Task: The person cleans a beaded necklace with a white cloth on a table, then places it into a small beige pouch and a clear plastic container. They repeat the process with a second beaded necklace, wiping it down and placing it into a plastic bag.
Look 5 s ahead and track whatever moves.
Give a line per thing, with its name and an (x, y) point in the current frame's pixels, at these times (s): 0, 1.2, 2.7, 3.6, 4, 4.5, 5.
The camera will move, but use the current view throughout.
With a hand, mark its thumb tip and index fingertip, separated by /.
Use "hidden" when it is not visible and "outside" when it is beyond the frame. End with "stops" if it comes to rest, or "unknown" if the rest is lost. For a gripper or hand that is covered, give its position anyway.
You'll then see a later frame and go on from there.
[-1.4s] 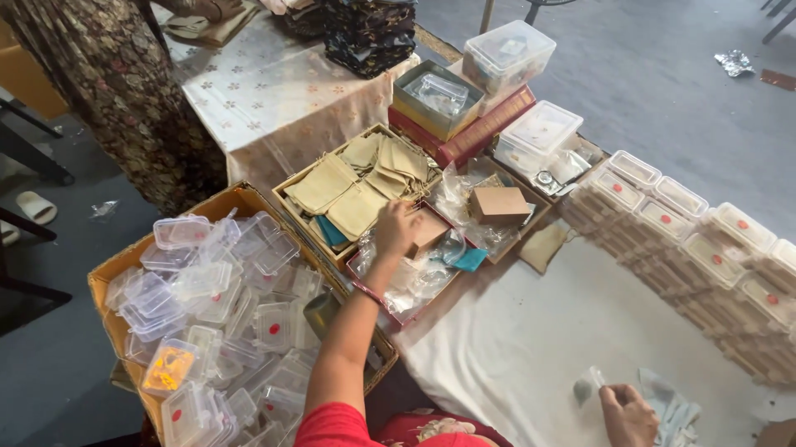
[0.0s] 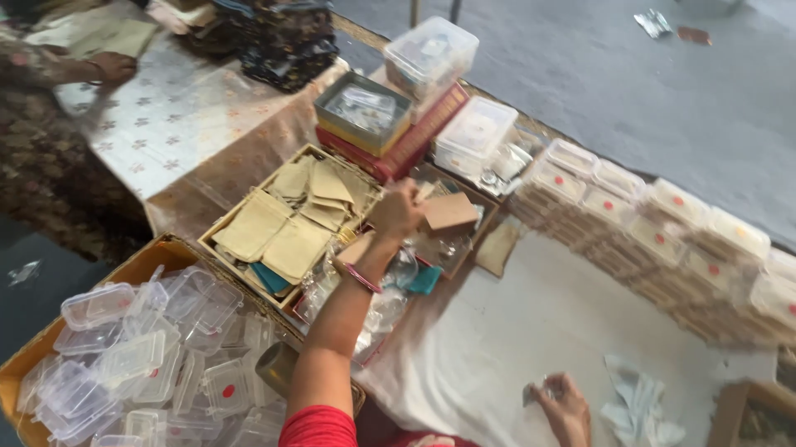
small beige drawstring pouch: (424, 192) (517, 328) (522, 333) (530, 343) (532, 354) (529, 352) (522, 339)
small plastic bag of jewelry: (537, 392) hidden (542, 384) (531, 370) (532, 371) (544, 364) (542, 360)
left hand: (423, 199)/(416, 196) (508, 363)/(517, 342) (514, 353)/(520, 348) (529, 370)/(542, 359) (521, 361)/(530, 339) (531, 354)/(529, 349) (532, 345)/(528, 343)
right hand: (530, 389)/(543, 389) (541, 375)/(576, 357) (536, 386)/(552, 373) (540, 361)/(540, 352) (529, 367)/(534, 357) (534, 365)/(549, 362) (531, 360)/(549, 354)

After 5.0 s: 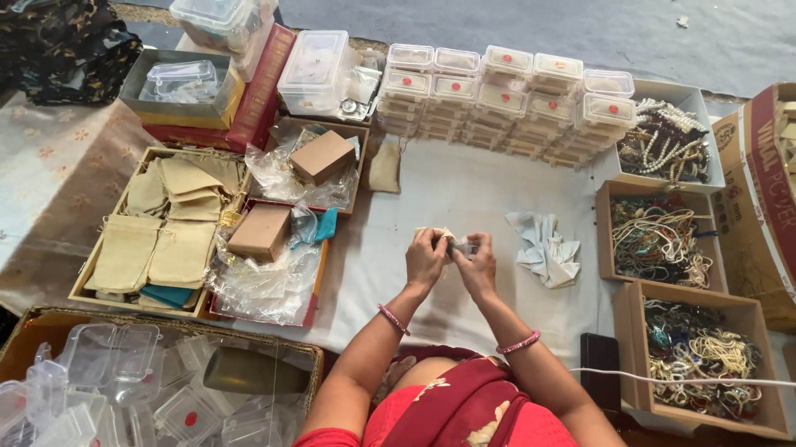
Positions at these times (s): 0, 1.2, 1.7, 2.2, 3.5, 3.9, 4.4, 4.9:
small beige drawstring pouch: (437, 237) (464, 252) (463, 256) (445, 255) hidden (441, 257) (458, 260) (464, 254)
white wiping cloth: (545, 247) (545, 247) (545, 247) (466, 237) (466, 247) (469, 240) (576, 257) (576, 257)
left hand: (446, 238)/(443, 238) (455, 271)/(451, 261) (454, 270)/(444, 263) (435, 249)/(439, 247) (436, 254)/(435, 248) (437, 255)/(437, 249) (456, 272)/(436, 247) (207, 327)/(187, 325)
right hand: (453, 251)/(466, 240) (468, 268)/(470, 254) (477, 263)/(482, 251) (463, 252)/(460, 233) (440, 270)/(442, 249) (450, 260)/(456, 241) (492, 246)/(510, 225) (466, 266)/(475, 244)

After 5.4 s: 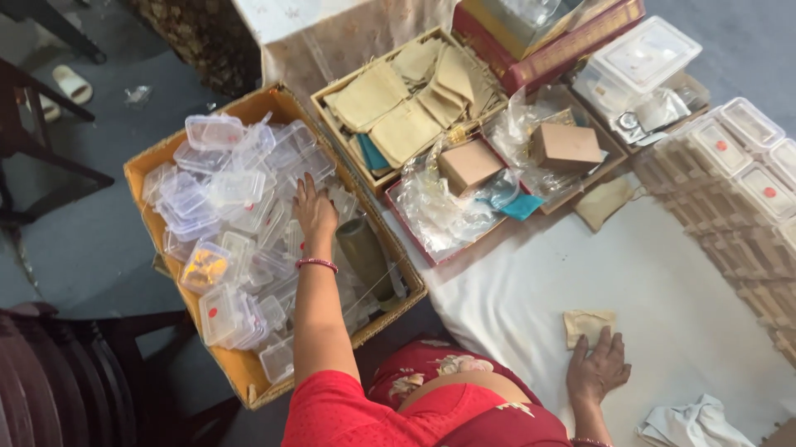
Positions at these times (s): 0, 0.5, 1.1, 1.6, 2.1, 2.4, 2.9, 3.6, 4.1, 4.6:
small beige drawstring pouch: (590, 328) (585, 332) (582, 330) (603, 337) (665, 369) (616, 358) (596, 298) (618, 328) stops
clear plastic hinged container: hidden hidden (304, 163) (764, 282) outside outside outside stops
left hand: (329, 200)/(326, 184) (327, 199)/(328, 188) (315, 180)/(316, 171) (537, 240)/(547, 225) (614, 312)/(615, 287) (625, 328)/(628, 321) (597, 290)/(600, 284) (610, 329)/(615, 325) (603, 320)/(620, 330) (619, 311)/(619, 315)
right hand: (582, 338)/(608, 328) (580, 344)/(604, 332) (577, 343)/(603, 331) (579, 347)/(586, 340) (684, 380)/(680, 373) (646, 357)/(640, 345) (600, 334)/(606, 318) (617, 340)/(618, 328) (648, 342)/(631, 337) (658, 339)/(659, 337)

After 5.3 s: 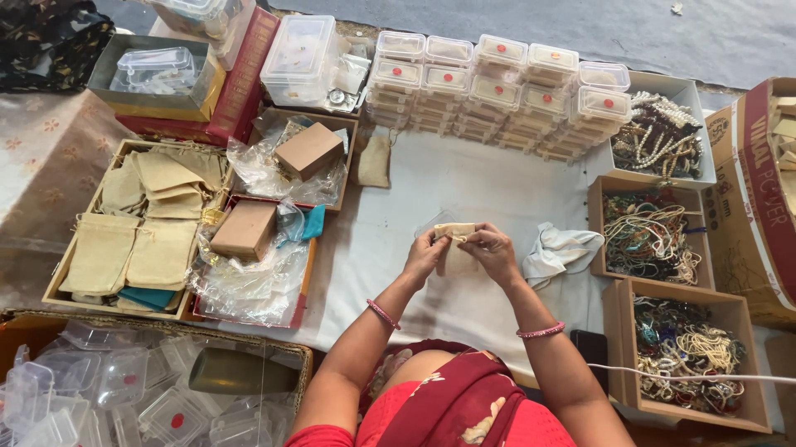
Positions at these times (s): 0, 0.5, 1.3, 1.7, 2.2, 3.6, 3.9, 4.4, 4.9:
small beige drawstring pouch: (455, 241) (462, 240) (459, 224) (464, 228) (450, 242) (459, 273) (459, 275) (450, 251) hidden
white wiping cloth: (560, 252) (560, 252) (560, 252) (560, 252) (560, 252) (560, 252) (560, 252) (561, 240) (462, 215)
clear plastic hinged container: (435, 236) (435, 236) (435, 236) (435, 236) (435, 236) (459, 240) (462, 238) (452, 224) (447, 223)
left hand: (449, 234)/(452, 230) (449, 230)/(441, 229) (456, 234)/(453, 222) (466, 254)/(465, 235) (461, 244)/(463, 238) (452, 273)/(446, 265) (450, 269)/(443, 258) (435, 250)/(430, 238) (439, 272)/(440, 248)
right hand: (461, 245)/(463, 240) (465, 239)/(469, 233) (467, 232)/(469, 227) (474, 228)/(473, 223) (461, 239)/(460, 230) (472, 269)/(460, 262) (466, 270)/(473, 263) (531, 258)/(535, 239) (468, 255)/(461, 241)

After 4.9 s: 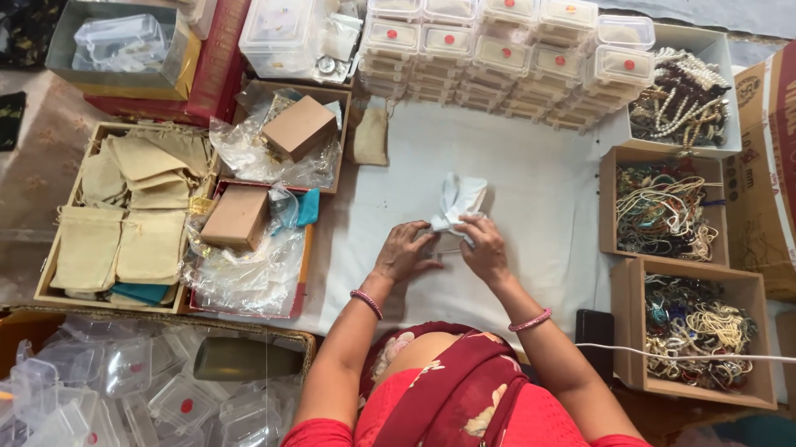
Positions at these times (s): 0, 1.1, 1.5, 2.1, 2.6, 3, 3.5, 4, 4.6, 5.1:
white wiping cloth: (459, 205) (481, 210) (466, 220) (463, 208) (478, 204) (454, 215) (478, 202) (454, 209) (451, 213) (484, 204)
clear plastic hinged container: (445, 238) (431, 224) (425, 223) (418, 229) (416, 235) (404, 237) (413, 230) (413, 232) (419, 234) (445, 241)
left hand: (435, 258)/(435, 233) (443, 260)/(415, 209) (444, 261)/(417, 208) (439, 259)/(417, 209) (443, 263)/(417, 210) (442, 260)/(417, 208) (444, 261)/(425, 215) (437, 260)/(425, 216) (433, 254)/(427, 219) (444, 251)/(442, 222)
right hand: (465, 240)/(458, 226) (488, 250)/(479, 238) (463, 251)/(462, 238) (445, 241)/(445, 227) (461, 242)/(460, 224) (456, 264)/(443, 247) (468, 244)/(462, 229) (440, 245)/(432, 226) (447, 259)/(433, 242) (499, 212)/(494, 198)

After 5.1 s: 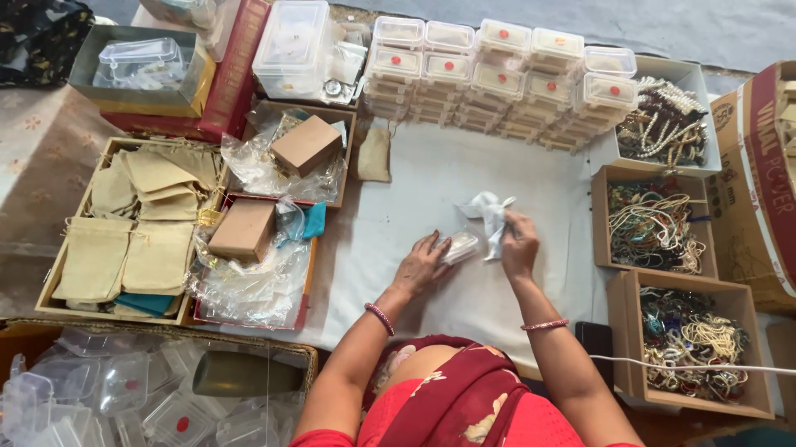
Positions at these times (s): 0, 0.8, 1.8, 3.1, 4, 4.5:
white wiping cloth: (489, 219) (462, 209) (453, 222) (444, 228) (501, 210) (575, 221)
clear plastic hinged container: (458, 248) (440, 255) hidden (424, 252) (450, 247) (447, 240)
left hand: (448, 264)/(446, 236) (429, 235)/(441, 249) (423, 237)/(436, 241) (434, 270)/(421, 233) (448, 277)/(422, 229) (444, 271)/(423, 227)
right hand: (503, 226)/(497, 213) (458, 226)/(468, 205) (422, 264)/(428, 229) (435, 272)/(425, 255) (510, 224)/(525, 211) (456, 238)/(481, 207)

